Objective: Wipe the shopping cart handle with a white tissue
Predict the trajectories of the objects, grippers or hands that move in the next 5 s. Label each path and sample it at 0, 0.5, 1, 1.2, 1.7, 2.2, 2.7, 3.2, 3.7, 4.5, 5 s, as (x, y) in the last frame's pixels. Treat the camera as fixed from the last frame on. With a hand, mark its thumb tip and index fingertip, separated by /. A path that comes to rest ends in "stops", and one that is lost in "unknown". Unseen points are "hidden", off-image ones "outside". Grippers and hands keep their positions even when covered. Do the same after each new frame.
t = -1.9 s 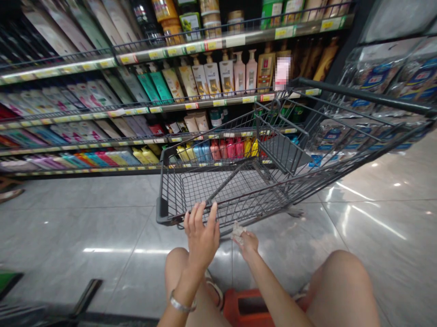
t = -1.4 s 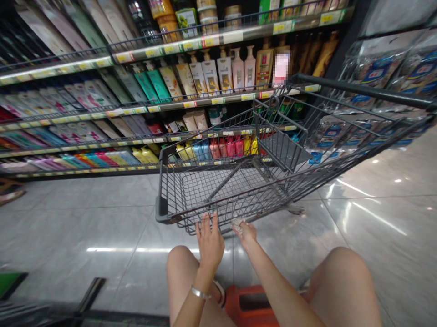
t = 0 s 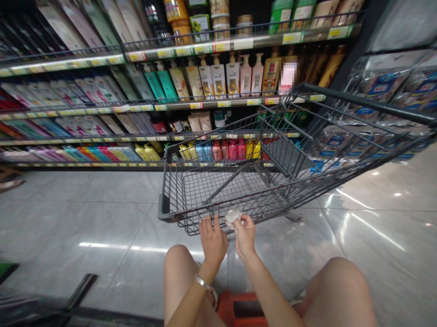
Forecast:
crumpled white tissue: (233, 218) (233, 229) (229, 226) (231, 221) (233, 218) (239, 217) (229, 218) (230, 215) (240, 214) (254, 212) (269, 218)
gray wire shopping cart: (263, 170) (266, 170) (266, 172) (267, 173) (265, 171) (264, 171) (261, 169) (260, 169) (263, 167) (272, 164) (277, 165)
left hand: (219, 230)/(216, 215) (218, 232)/(216, 215) (216, 234)/(216, 215) (216, 234)/(216, 215) (217, 233)/(217, 215) (217, 234)/(216, 216) (219, 233)/(216, 217) (219, 231)/(217, 216) (219, 228)/(216, 213) (228, 227)/(230, 210) (242, 231)/(241, 212)
right hand: (232, 218)/(238, 219) (233, 224)/(239, 228) (228, 217)/(233, 219) (231, 214)/(235, 219) (233, 213)/(237, 215) (238, 219)/(238, 209) (229, 227)/(221, 218) (231, 226)/(226, 224) (241, 226)/(237, 225) (253, 223)/(251, 226) (269, 217)/(267, 210)

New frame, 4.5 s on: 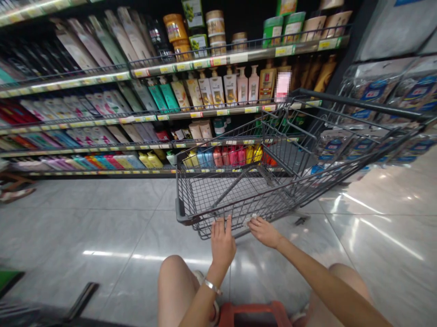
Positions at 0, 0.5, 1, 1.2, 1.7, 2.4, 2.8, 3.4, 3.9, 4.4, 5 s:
crumpled white tissue: (253, 218) (268, 224) (274, 229) (273, 228) (270, 227) (266, 235) (268, 234) (268, 232) (259, 241) (251, 238) (261, 234)
gray wire shopping cart: (270, 170) (274, 171) (276, 175) (276, 174) (275, 172) (276, 174) (275, 175) (276, 175) (285, 175) (281, 176) (281, 176)
left hand: (227, 234)/(229, 216) (241, 238)/(239, 218) (252, 244)/(250, 223) (251, 244)/(249, 222) (246, 244)/(249, 223) (249, 248)/(250, 225) (250, 249)/(252, 227) (250, 261)/(259, 239) (231, 252)/(232, 237) (232, 245)/(225, 225) (235, 269)/(225, 253)
right hand: (252, 229)/(251, 233) (268, 223)/(266, 216) (270, 224)/(270, 222) (269, 224)/(269, 224) (264, 224)/(264, 223) (265, 229)/(264, 233) (267, 225)/(267, 230) (266, 230)/(266, 232) (255, 235)/(258, 239) (248, 235)/(250, 236) (259, 235)/(260, 235)

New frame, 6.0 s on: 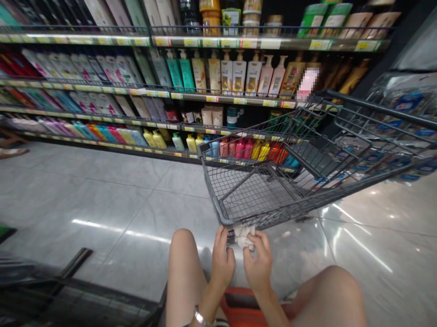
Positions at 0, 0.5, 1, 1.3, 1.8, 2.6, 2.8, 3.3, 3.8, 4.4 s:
crumpled white tissue: (244, 236) (236, 233) (231, 234) (255, 225) (245, 231) (247, 242) (249, 240) (242, 241) (241, 236) (275, 217)
gray wire shopping cart: (290, 171) (283, 169) (282, 168) (284, 167) (283, 169) (286, 170) (286, 169) (285, 168) (289, 173) (288, 170)
left hand: (224, 247)/(228, 228) (224, 246)/(231, 226) (232, 241)/(234, 228) (228, 243)/(234, 228) (225, 244)/(227, 228) (226, 233)/(232, 231) (226, 233)/(231, 231) (225, 233)/(230, 230) (228, 244)/(221, 227) (248, 238)/(262, 226)
right hand: (251, 244)/(244, 236) (245, 239)/(235, 233) (237, 242)/(227, 240) (261, 229)/(250, 223) (255, 241)/(246, 236) (249, 248)/(245, 241) (249, 245)/(249, 241) (240, 237)/(243, 237) (240, 230)/(242, 231) (275, 213)/(272, 214)

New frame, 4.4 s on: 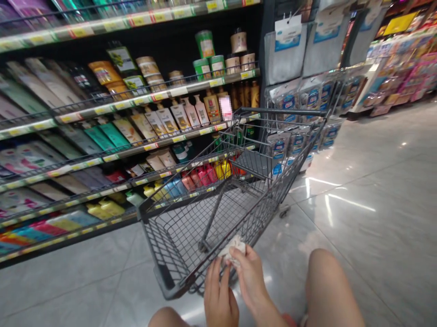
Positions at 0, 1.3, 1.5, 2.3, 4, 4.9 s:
crumpled white tissue: (234, 250) (250, 246) (251, 245) (250, 244) (249, 256) (255, 236)
gray wire shopping cart: (236, 191) (233, 193) (234, 194) (234, 194) (219, 209) (217, 205)
left hand: (223, 287)/(229, 265) (227, 265)/(223, 252) (226, 267)/(223, 251) (225, 266)/(223, 251) (239, 289)/(243, 262) (241, 273)/(239, 253)
right hand: (230, 247)/(232, 247) (249, 247)/(250, 241) (247, 250)/(250, 239) (247, 236)/(252, 237) (248, 251)/(250, 251) (254, 231)/(257, 230)

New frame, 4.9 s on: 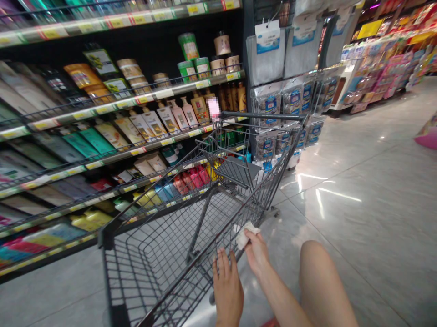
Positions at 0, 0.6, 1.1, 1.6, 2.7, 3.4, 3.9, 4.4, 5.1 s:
crumpled white tissue: (246, 234) (249, 234) (255, 237) (252, 226) (257, 221) (262, 236) (262, 226) (278, 192) (263, 214)
left hand: (234, 273)/(231, 252) (233, 271)/(232, 261) (233, 270)/(229, 253) (238, 273)/(239, 256) (240, 250)/(240, 226) (238, 263)/(236, 238) (238, 265)/(236, 239) stops
right hand: (245, 230)/(248, 228) (249, 233)/(249, 231) (251, 232)/(254, 235) (251, 223)/(253, 223) (255, 221)/(255, 222) (257, 232)/(261, 233) (261, 221)/(265, 223) (277, 193)/(277, 191) (263, 222)/(260, 214)

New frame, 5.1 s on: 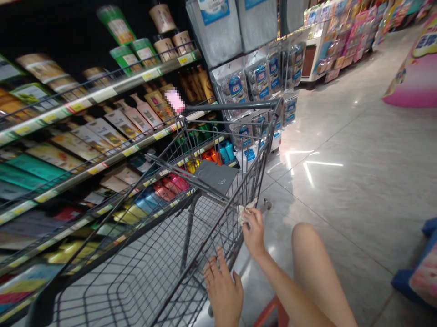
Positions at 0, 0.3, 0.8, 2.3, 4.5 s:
crumpled white tissue: (244, 213) (244, 229) (241, 238) (234, 227) (240, 241)
left hand: (225, 271)/(217, 250) (226, 270)/(218, 249) (226, 272)/(218, 249) (226, 276)/(220, 253) (232, 284)/(234, 265)
right hand: (245, 222)/(240, 214) (241, 239)/(238, 233) (241, 236)/(242, 234) (239, 240)/(228, 235) (235, 245)/(239, 240)

